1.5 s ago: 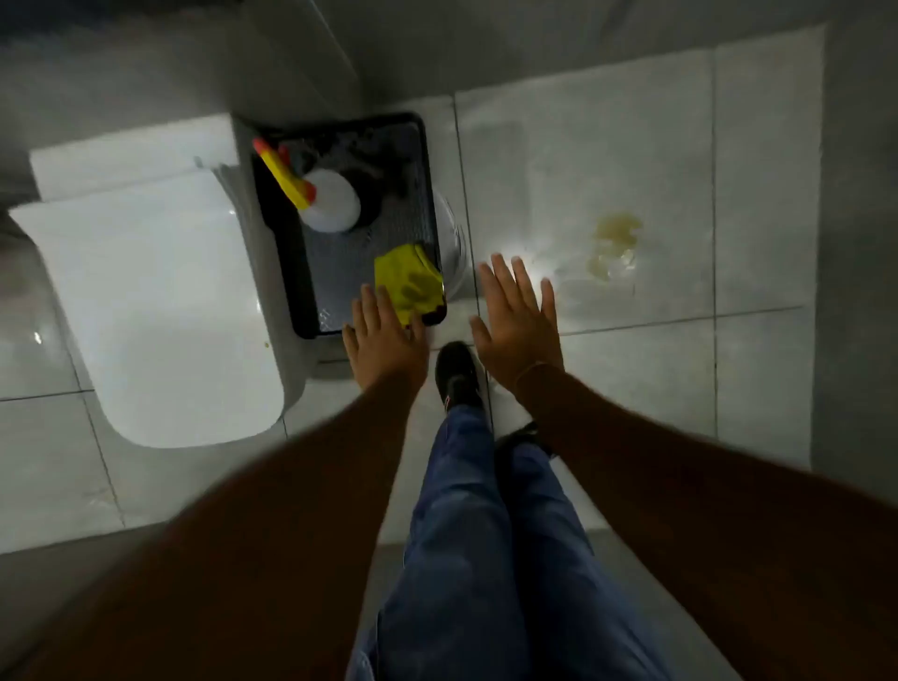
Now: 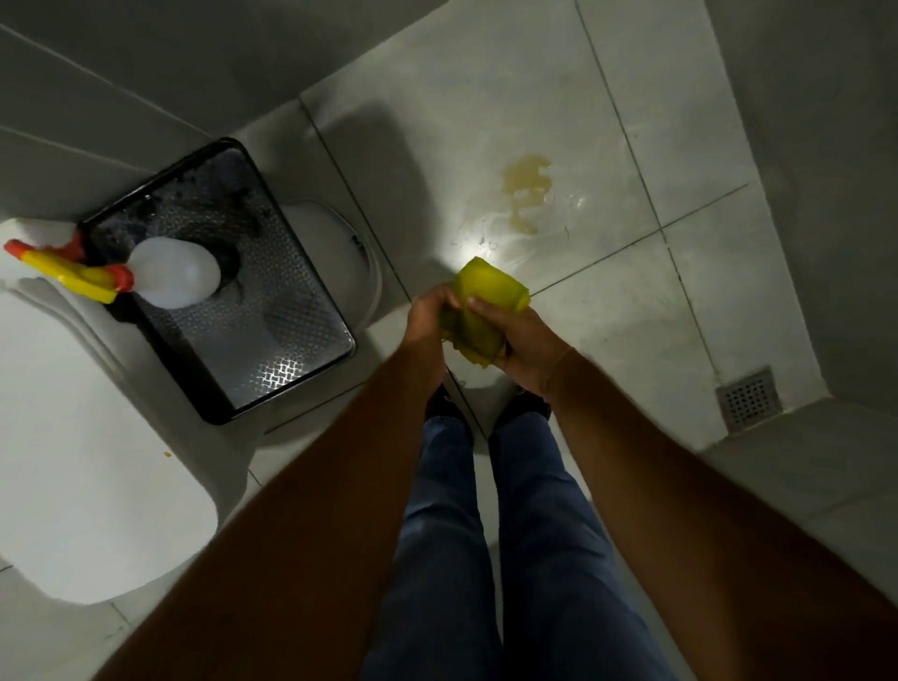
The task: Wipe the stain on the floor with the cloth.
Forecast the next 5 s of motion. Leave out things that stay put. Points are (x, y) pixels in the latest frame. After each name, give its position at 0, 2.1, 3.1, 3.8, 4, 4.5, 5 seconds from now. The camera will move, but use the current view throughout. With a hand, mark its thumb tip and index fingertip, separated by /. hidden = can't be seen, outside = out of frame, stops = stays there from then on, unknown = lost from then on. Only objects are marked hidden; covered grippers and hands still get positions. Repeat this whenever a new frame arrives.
yellow cloth: (484, 309) (579, 225) (504, 268) (525, 221) (544, 187) (532, 192) (519, 228)
left hand: (461, 307)/(463, 310) (443, 274)/(428, 254) (439, 276)/(422, 252) (438, 273)/(425, 254) (441, 278)/(426, 256) stops
right hand: (472, 304)/(465, 296) (567, 248)/(581, 216) (510, 287)/(493, 259) (535, 245)/(524, 212) (530, 214)/(542, 178) (536, 216)/(530, 184) (531, 250)/(515, 224)

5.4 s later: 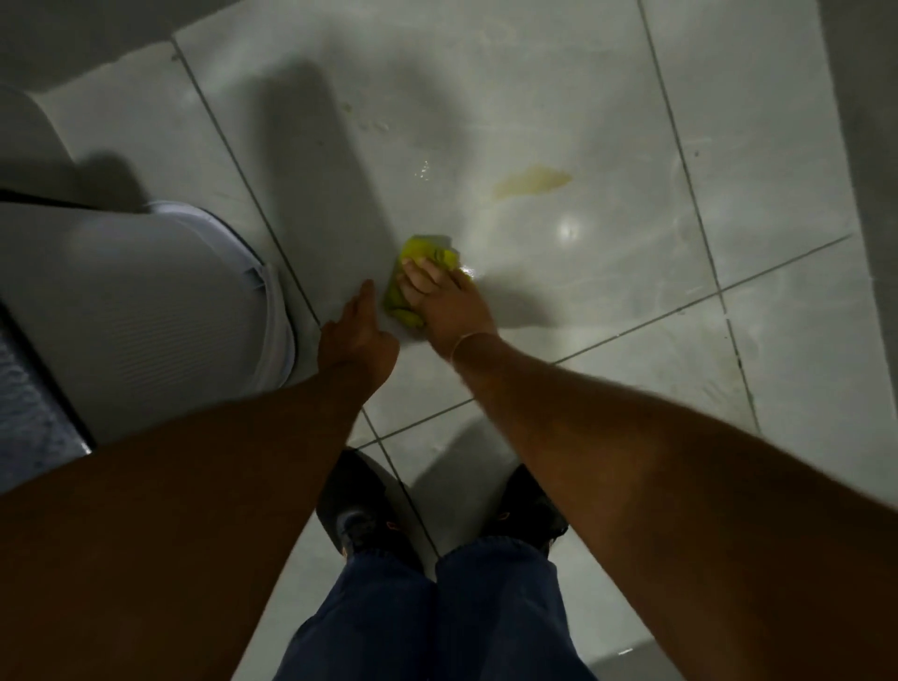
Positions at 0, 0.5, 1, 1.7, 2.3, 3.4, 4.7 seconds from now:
yellow cloth: (421, 279) (526, 173) (602, 151) (605, 173) (545, 259) (445, 323) (414, 368)
left hand: (382, 333)/(364, 284) (364, 334)/(359, 282) (371, 346)/(365, 297) (371, 344)/(365, 293) (375, 361)/(364, 299) (381, 363)/(364, 303) (391, 417)/(363, 353)
right hand: (410, 307)/(399, 276) (522, 216)/(513, 167) (577, 188)/(592, 140) (579, 210)/(598, 159) (560, 301)/(536, 254) (451, 340)/(427, 318) (410, 409)/(381, 374)

